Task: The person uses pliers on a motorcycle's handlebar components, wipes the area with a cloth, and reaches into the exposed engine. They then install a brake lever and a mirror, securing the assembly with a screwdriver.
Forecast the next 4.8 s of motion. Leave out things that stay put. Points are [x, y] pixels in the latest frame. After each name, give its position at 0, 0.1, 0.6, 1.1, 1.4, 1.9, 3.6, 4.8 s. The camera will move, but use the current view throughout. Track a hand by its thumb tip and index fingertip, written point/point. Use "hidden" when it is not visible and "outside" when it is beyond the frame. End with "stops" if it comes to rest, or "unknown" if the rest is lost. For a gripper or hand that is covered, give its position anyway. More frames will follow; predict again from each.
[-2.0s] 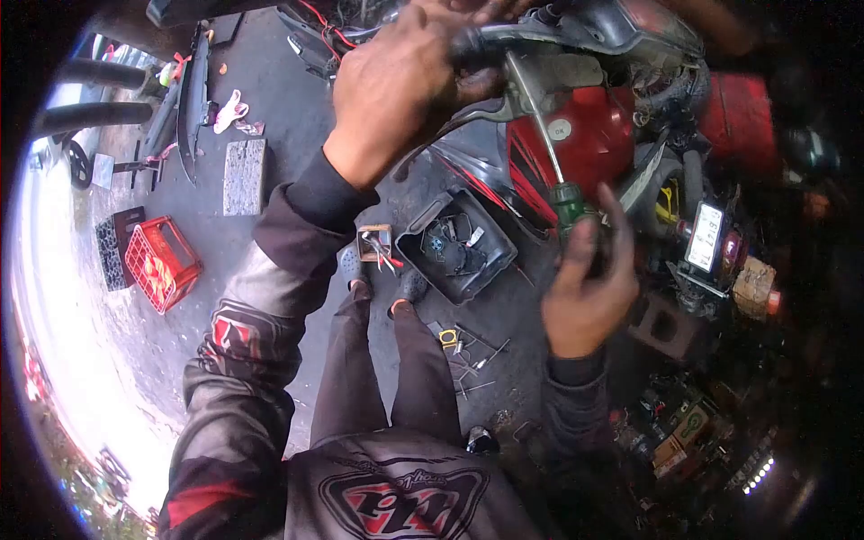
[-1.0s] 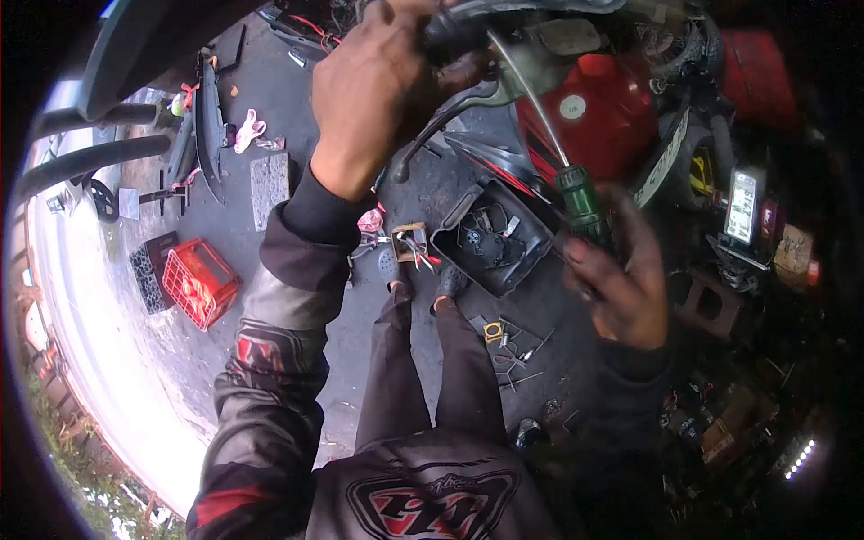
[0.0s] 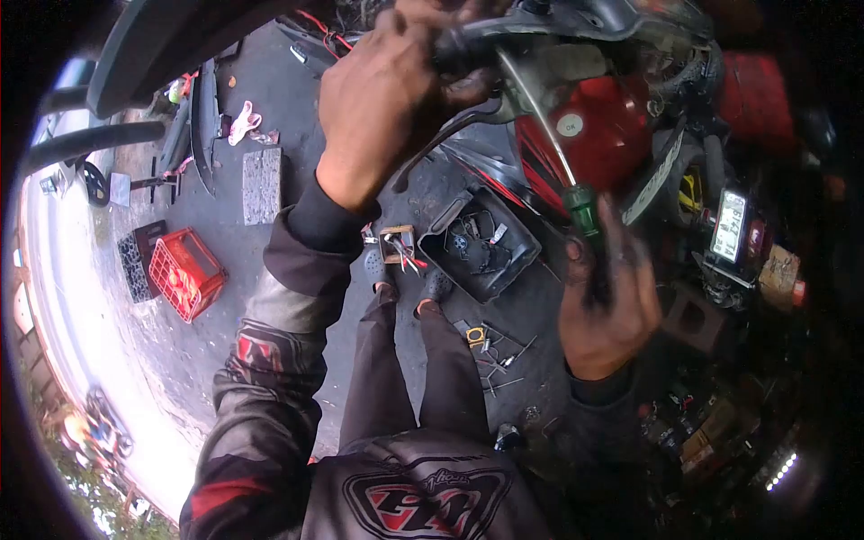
green-handled screwdriver: [574, 186] [567, 184] [571, 183] [576, 184] [573, 183] [572, 176] [489, 374] [590, 356]
left hand: [481, 76]/[435, 4] [480, 75]/[434, 2] [480, 80]/[432, 30] [467, 82]/[429, 33] [469, 80]/[433, 24] [470, 79]/[433, 30] [355, 193]/[373, 180] [541, 196]/[564, 218]
right hand: [576, 234]/[600, 192] [583, 225]/[593, 188] [598, 225]/[613, 182] [588, 225]/[609, 191] [616, 220]/[586, 205] [614, 195]/[578, 177] [495, 409]/[500, 368] [587, 405]/[609, 362]

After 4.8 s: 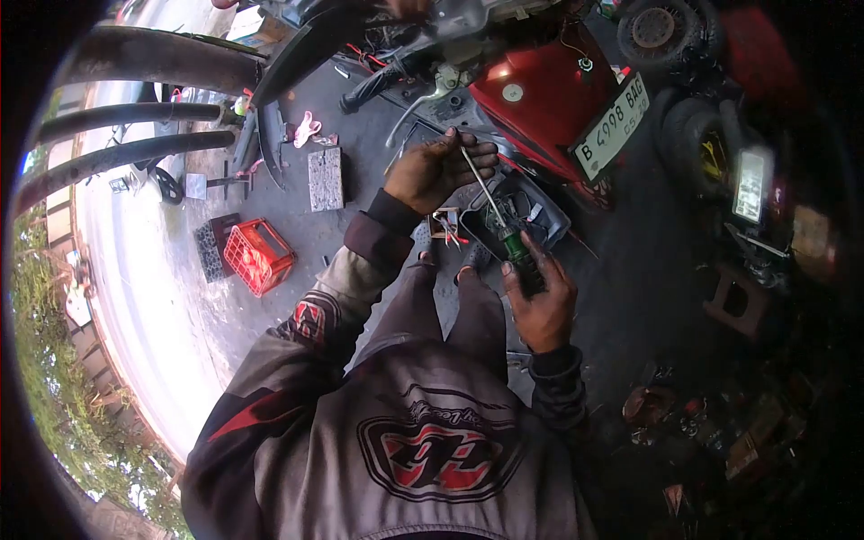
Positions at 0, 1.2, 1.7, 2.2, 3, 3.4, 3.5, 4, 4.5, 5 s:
green-handled screwdriver: [504, 227] [451, 120] [452, 122] [460, 114] [446, 130] [464, 133] [470, 132] [478, 124] [465, 125] [458, 126]
left hand: [450, 130]/[471, 141] [445, 81]/[448, 75] [435, 80]/[446, 75] [447, 87]/[458, 72] [454, 88]/[449, 84] [438, 72]/[449, 71] [434, 71]/[443, 67] [421, 71]/[429, 65] stops
right hand: [510, 268]/[526, 236] [457, 148]/[474, 126] [455, 149]/[471, 127] [462, 133]/[485, 118] [451, 161]/[470, 133] [474, 161]/[488, 137] [480, 163]/[494, 137] [487, 154]/[501, 128] [474, 147]/[486, 127] [465, 147]/[478, 124]

